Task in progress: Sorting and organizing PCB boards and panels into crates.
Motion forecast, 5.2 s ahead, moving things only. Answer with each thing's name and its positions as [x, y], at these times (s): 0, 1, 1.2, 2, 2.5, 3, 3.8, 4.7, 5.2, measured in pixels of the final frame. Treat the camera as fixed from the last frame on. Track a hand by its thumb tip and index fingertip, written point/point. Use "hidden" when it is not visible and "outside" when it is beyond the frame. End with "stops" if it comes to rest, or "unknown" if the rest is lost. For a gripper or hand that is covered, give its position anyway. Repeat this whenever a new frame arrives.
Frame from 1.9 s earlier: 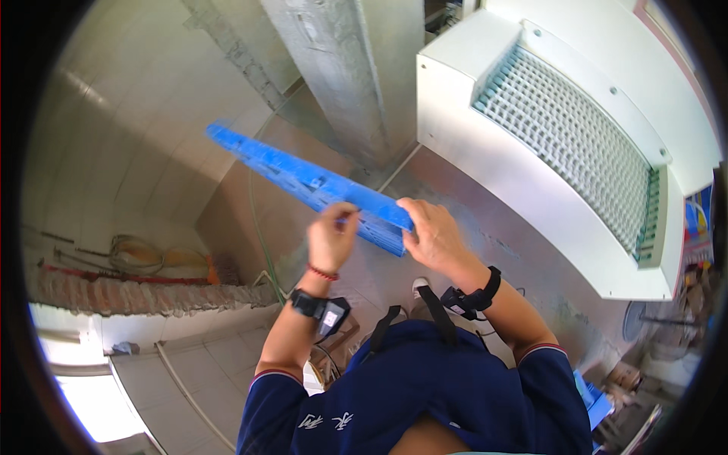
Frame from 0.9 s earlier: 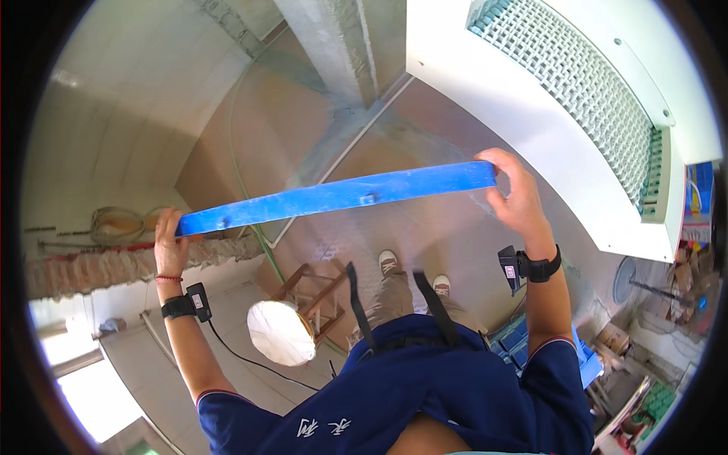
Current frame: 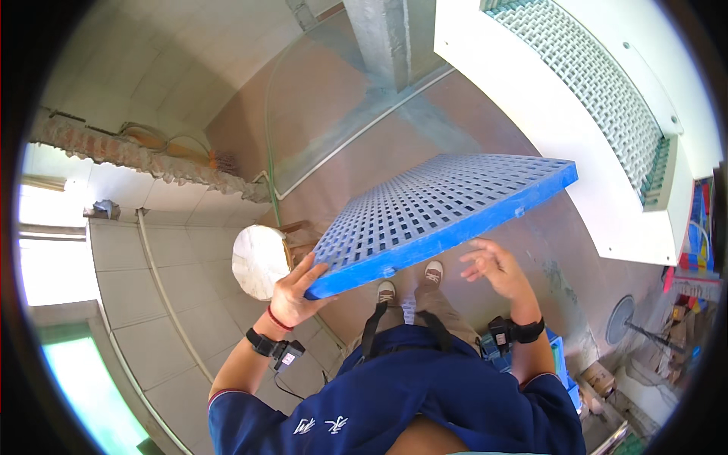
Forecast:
blue plastic grid pallet: [432, 213] [455, 252] [467, 251] [463, 227] [457, 220] [454, 199] stops
left hand: [333, 295]/[324, 265] [385, 340]/[389, 301] [376, 323]/[372, 299] [359, 332]/[351, 323] [352, 347]/[344, 342] [357, 334]/[349, 328] [391, 239]/[386, 226] [576, 93]/[565, 68] [575, 88]/[566, 68]
right hand: [480, 256]/[474, 244] [492, 313]/[498, 303] [506, 316]/[508, 310] [508, 288]/[509, 284] [504, 272]/[503, 273] [462, 300]/[460, 302] [586, 315]/[581, 313] [665, 245]/[665, 244] [662, 254]/[667, 251]

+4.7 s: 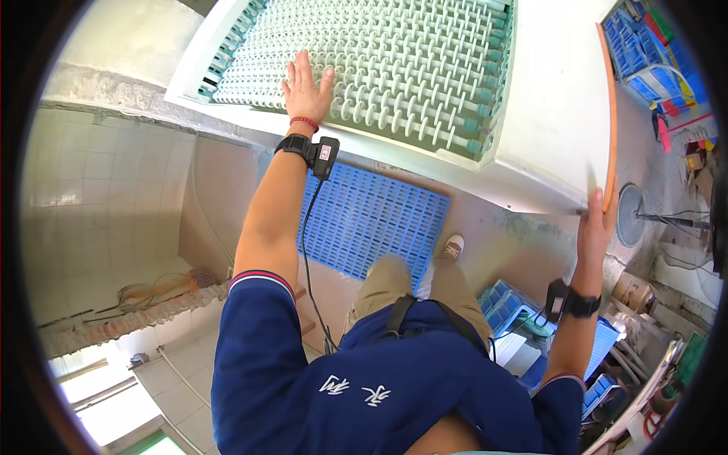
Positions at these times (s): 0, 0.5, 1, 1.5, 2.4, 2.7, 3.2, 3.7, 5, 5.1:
stack of green circuit boards: hidden hidden hidden hidden hidden hidden hidden [448, 196] [410, 359] [410, 356]
left hand: [328, 72]/[300, 54] [313, 75]/[289, 62] [315, 76]/[293, 64] [313, 78]/[290, 68] [309, 77]/[291, 72] [305, 72]/[289, 69] [288, 47]/[277, 47] [277, 31]/[271, 30] [421, 219]/[439, 217] [426, 237]/[444, 237]
right hand: [599, 188]/[608, 173] [595, 211]/[611, 193] [593, 225]/[612, 206] [593, 226]/[613, 206] [602, 223]/[619, 201] [592, 209]/[614, 190] [530, 127]/[552, 108] [427, 62]/[458, 52] [391, 357]/[391, 364] [385, 364]/[384, 371]

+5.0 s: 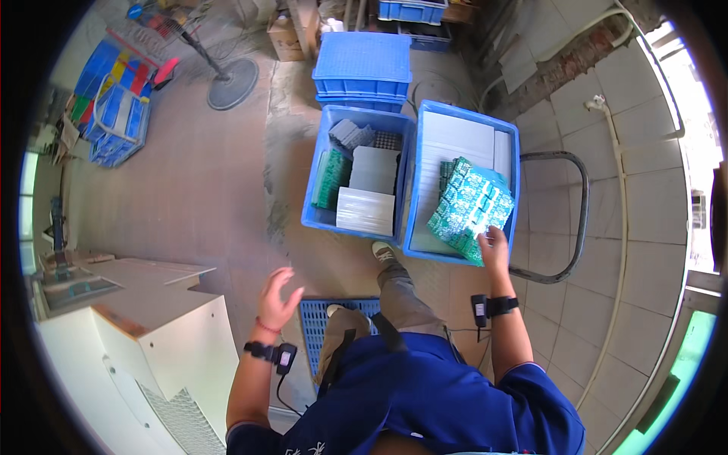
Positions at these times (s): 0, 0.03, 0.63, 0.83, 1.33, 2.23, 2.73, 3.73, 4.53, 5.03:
stack of green circuit boards: [471, 209] [470, 210] [471, 213] [470, 212] [470, 214] [479, 210] [444, 115] hidden outside outside
left hand: [299, 293]/[289, 277] [314, 280]/[305, 263] [453, 213]/[428, 202] [452, 216]/[425, 207] [452, 225]/[442, 229] [473, 225]/[461, 213] [444, 144]/[418, 133] outside outside unknown
right hand: [474, 236]/[484, 230] [486, 236]/[496, 231] [489, 227]/[490, 228] [486, 224]/[489, 225] [484, 227]/[489, 228] [491, 237]/[493, 224] [479, 128]/[463, 106] [146, 305]/[154, 304] outside [250, 337]/[249, 327]

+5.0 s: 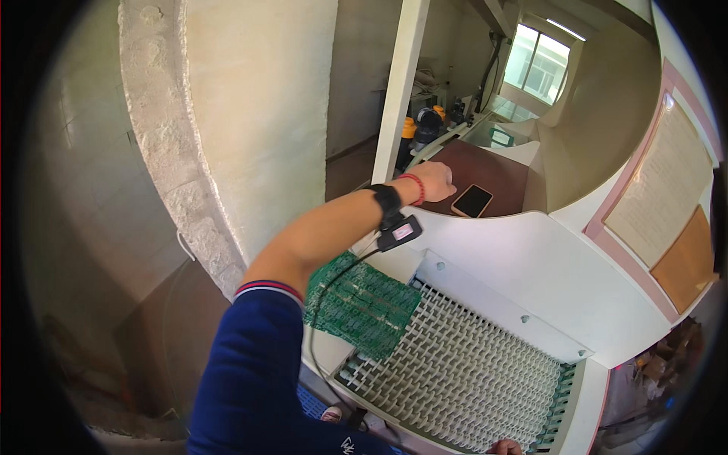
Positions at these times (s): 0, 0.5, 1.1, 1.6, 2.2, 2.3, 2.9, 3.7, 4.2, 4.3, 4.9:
stack of green circuit boards: [362, 305] [362, 305] [362, 305] [362, 305] [362, 305] [362, 305] [362, 305] [356, 303] [357, 299] [357, 295] [334, 305]
smartphone: [472, 201] [474, 198] [455, 193] [443, 194] [450, 190] [450, 189] [457, 193] [445, 192] stops
left hand: [454, 193]/[448, 185] [464, 216]/[481, 215] [457, 199]/[448, 181] [428, 183]/[443, 176] [437, 206]/[458, 175] [430, 206]/[454, 173] [457, 204]/[451, 175] [321, 270]/[319, 279] [327, 266]/[327, 272] [322, 267]/[320, 260] [295, 298]/[296, 270]
right hand: [481, 453]/[482, 451] outside outside outside outside outside outside [419, 369]/[418, 364] [379, 327]/[383, 321] [374, 331]/[383, 324] [350, 344]/[379, 316]

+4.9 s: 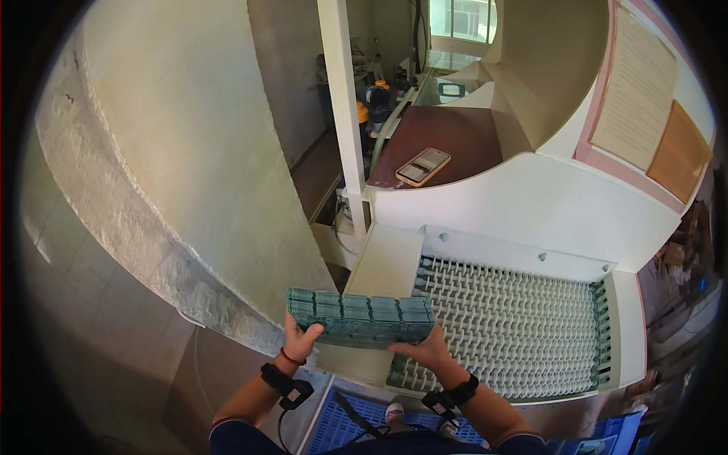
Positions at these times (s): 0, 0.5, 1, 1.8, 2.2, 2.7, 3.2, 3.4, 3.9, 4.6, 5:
stack of green circuit boards: [361, 317] [370, 300] [383, 278] [381, 271] stops
left hand: [320, 326]/[308, 296] [331, 310]/[319, 286] [357, 270]/[337, 283] [275, 289]/[275, 282] [374, 400]/[375, 379] [518, 417]/[514, 415] [562, 413]/[557, 413] [567, 414]/[564, 415] [590, 433]/[587, 434] [602, 452]/[598, 452] [601, 453]/[597, 452]
right hand: [391, 347]/[406, 309] [396, 341]/[406, 318] [404, 304]/[407, 305] [492, 347]/[483, 347] [558, 392]/[547, 390] [574, 445]/[564, 445] outside outside unknown

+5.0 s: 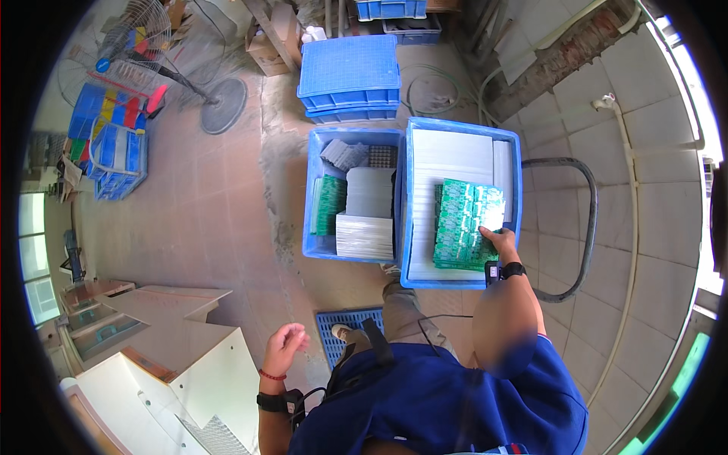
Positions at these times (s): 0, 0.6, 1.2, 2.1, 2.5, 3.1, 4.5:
stack of green circuit boards: [469, 225] [455, 226] [445, 220] [462, 248] [316, 372] outside outside
left hand: [300, 334]/[302, 329] [299, 331]/[302, 326] [302, 333]/[304, 329] [303, 341]/[304, 337] [327, 357]/[312, 327] outside outside
right hand: [481, 229]/[492, 231] [469, 236]/[488, 230] [461, 238]/[483, 218] [489, 242]/[491, 227] [387, 324]/[383, 291] outside [289, 375]/[297, 373]

